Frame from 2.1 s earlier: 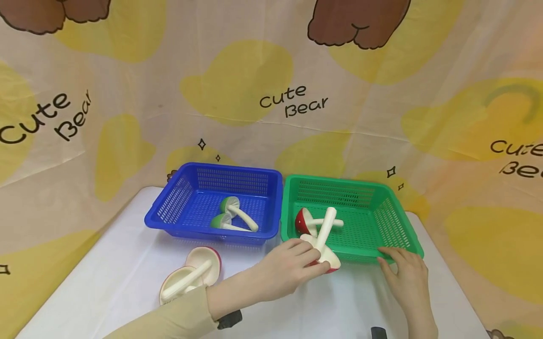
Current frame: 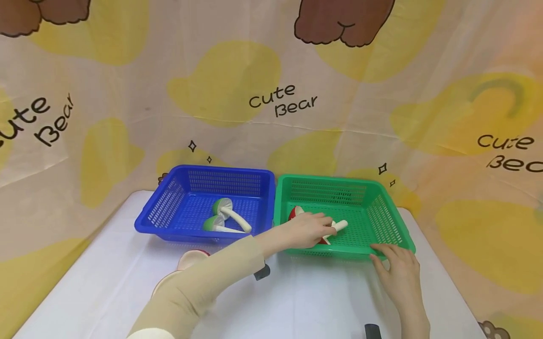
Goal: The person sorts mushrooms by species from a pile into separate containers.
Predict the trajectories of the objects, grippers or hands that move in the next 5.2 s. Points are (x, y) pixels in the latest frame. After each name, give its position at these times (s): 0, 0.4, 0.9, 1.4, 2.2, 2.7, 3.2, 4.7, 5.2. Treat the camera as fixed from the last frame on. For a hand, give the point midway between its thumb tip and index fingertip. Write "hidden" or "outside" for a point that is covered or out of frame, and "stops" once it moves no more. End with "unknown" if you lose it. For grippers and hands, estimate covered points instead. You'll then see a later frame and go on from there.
red-capped toy mushroom: (161, 285) (161, 285) (161, 285) (161, 285) (161, 285) (161, 285) (161, 302) (181, 284) (246, 232)
left hand: (326, 238) (313, 238) (293, 245) (266, 258) (224, 291) (203, 305) (200, 305) (221, 267) (264, 238)

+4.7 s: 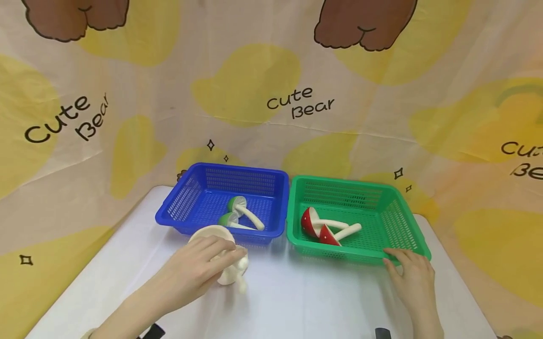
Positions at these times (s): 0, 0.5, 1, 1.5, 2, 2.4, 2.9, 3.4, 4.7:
red-capped toy mushroom: (216, 248) (262, 217) (302, 204) (321, 193) (333, 191) (335, 193) (332, 196) (330, 198) (329, 207)
left hand: (236, 258) (277, 234) (318, 226) (335, 211) (345, 208) (345, 216) (344, 222) (340, 221) (303, 236)

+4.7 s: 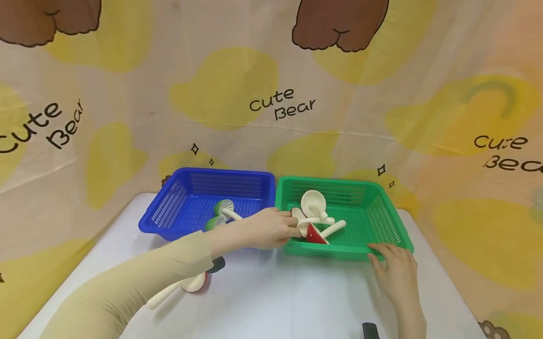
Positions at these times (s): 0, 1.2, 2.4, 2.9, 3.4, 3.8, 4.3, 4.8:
red-capped toy mushroom: (188, 284) (188, 284) (180, 274) (182, 276) (200, 275) (221, 272) (247, 261) (271, 245)
left hand: (289, 236) (218, 249) (182, 277) (183, 278) (203, 279) (225, 278) (252, 270) (277, 252)

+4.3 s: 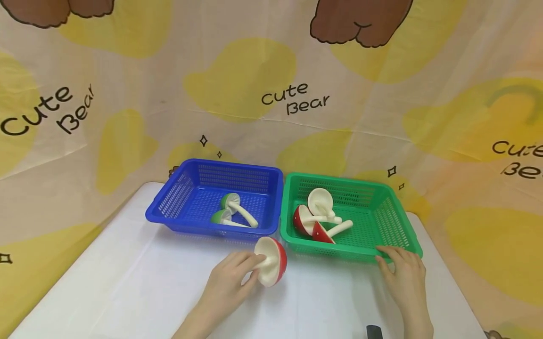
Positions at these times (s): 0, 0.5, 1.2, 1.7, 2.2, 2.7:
red-capped toy mushroom: (266, 263) (293, 247) (342, 223) (364, 222) (365, 227) (363, 232)
left hand: (258, 266) (284, 250) (334, 226) (356, 223) (358, 229) (356, 235)

